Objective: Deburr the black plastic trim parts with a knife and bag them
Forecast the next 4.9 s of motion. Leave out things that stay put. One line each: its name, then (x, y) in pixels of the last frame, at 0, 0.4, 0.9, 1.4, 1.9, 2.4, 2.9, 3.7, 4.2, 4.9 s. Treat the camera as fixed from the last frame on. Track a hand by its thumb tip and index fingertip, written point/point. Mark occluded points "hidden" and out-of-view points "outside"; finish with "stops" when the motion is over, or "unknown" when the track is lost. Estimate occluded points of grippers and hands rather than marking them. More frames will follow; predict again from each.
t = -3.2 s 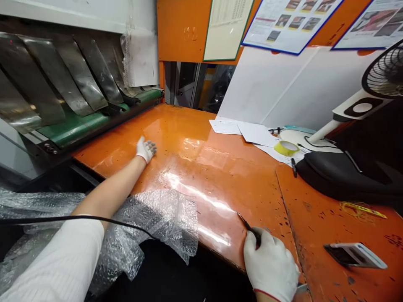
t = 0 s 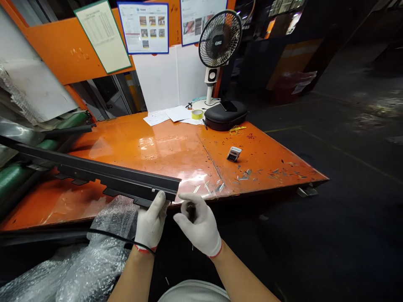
long black plastic trim: hidden (120, 169) (173, 175) (175, 181) (175, 181) (175, 182) (180, 183) (205, 191) stops
slim metal utility knife: (190, 210) (228, 192) (340, 207) (208, 220) (201, 215) (196, 213) (196, 195) (210, 225) (208, 223) (210, 216)
right hand: (177, 210)/(175, 196) (221, 192)/(222, 194) (316, 197)/(327, 204) (198, 204)/(195, 208) (191, 200)/(188, 203) (186, 200)/(182, 204) (193, 197)/(195, 194) (203, 207)/(199, 211) (201, 206)/(196, 210) (198, 206)/(197, 213)

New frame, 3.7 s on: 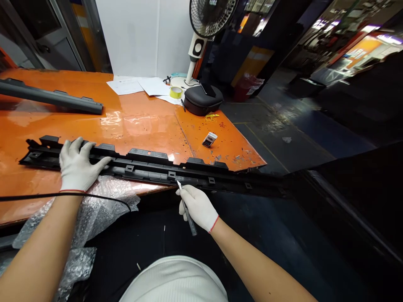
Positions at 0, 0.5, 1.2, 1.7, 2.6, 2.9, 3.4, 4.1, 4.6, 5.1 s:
long black plastic trim: (181, 174) (181, 175) (182, 176) (182, 175) (206, 179) (224, 181) stops
slim metal utility knife: (186, 209) (185, 207) (188, 201) (162, 204) (187, 185) (207, 189) (182, 191) (183, 186) (178, 187) (176, 185)
left hand: (109, 156)/(97, 143) (110, 156)/(97, 144) (110, 156)/(96, 144) (110, 157)/(98, 146) (71, 148)/(53, 141) (93, 152)/(68, 136) unknown
right hand: (180, 192)/(176, 196) (178, 191)/(174, 196) (176, 191)/(174, 199) (155, 188)/(151, 195) (183, 184)/(187, 187) (201, 189)/(203, 189) (179, 191)/(177, 198) (183, 187)/(175, 178) (180, 187)/(173, 180) (179, 187)/(172, 179)

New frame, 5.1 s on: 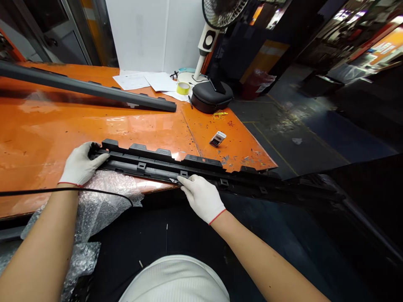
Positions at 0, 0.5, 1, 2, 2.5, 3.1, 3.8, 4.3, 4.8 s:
long black plastic trim: (233, 181) (233, 183) (235, 185) (232, 184) (232, 184) (234, 186) (227, 182) (225, 182) (222, 182)
slim metal utility knife: (181, 185) (182, 182) (171, 189) (155, 180) (154, 178) (155, 177) (116, 199) (113, 195) (111, 193)
left hand: (109, 153)/(102, 150) (109, 154)/(101, 148) (109, 153)/(100, 148) (110, 150)/(104, 148) (109, 150)/(104, 148) (111, 155)/(113, 152) (111, 155)/(115, 154) stops
right hand: (184, 187)/(177, 178) (185, 185)/(179, 180) (168, 187)/(165, 194) (157, 183)/(151, 173) (155, 180)/(152, 172) (154, 178)/(151, 178) (108, 186)/(107, 188) (108, 183)/(103, 185) (104, 183)/(103, 188)

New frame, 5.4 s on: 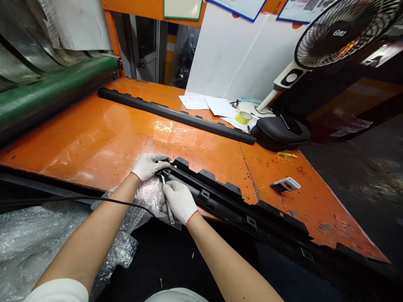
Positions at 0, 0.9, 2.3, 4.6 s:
long black plastic trim: (318, 257) (313, 252) (337, 259) (156, 167)
slim metal utility knife: (167, 201) (161, 197) (156, 168) (296, 224)
left hand: (171, 164)/(171, 163) (171, 164)/(170, 164) (169, 163)/(166, 159) (170, 186)/(178, 165)
right hand: (164, 189)/(162, 191) (159, 185)/(156, 191) (157, 172)/(158, 170) (302, 230)/(289, 217)

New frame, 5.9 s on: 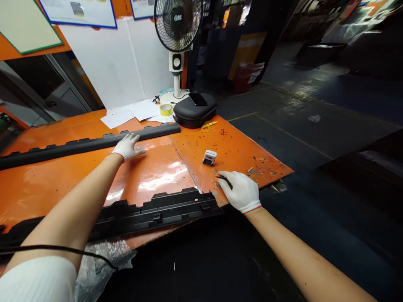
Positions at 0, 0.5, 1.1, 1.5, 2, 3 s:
long black plastic trim: (88, 145) (86, 145) (94, 153) (97, 154) (91, 153) (97, 158)
slim metal utility knife: (225, 180) (223, 180) (223, 178) (221, 177) (219, 176) (199, 172)
left hand: (144, 150)/(138, 136) (141, 147)/(133, 133) (159, 172)/(160, 150) (156, 179)/(165, 157) (156, 180)/(166, 151) (166, 181)/(174, 170)
right hand: (219, 177)/(218, 174) (218, 177)/(218, 174) (218, 175)/(219, 173) (218, 175)/(218, 176) (217, 176)/(217, 175) (196, 172)/(194, 170)

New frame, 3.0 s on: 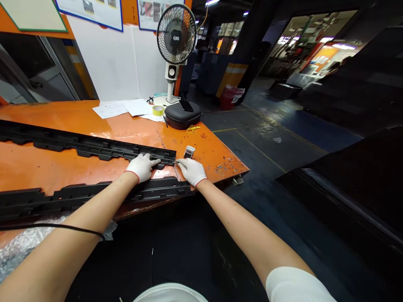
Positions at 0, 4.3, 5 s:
long black plastic trim: (54, 201) (73, 187) (71, 185)
long black plastic trim: (85, 144) (68, 144) (106, 170)
left hand: (151, 168)/(159, 161) (103, 200)/(107, 184) (156, 171)/(155, 171)
right hand: (178, 163)/(176, 163) (158, 156)/(161, 151) (174, 187)/(179, 168)

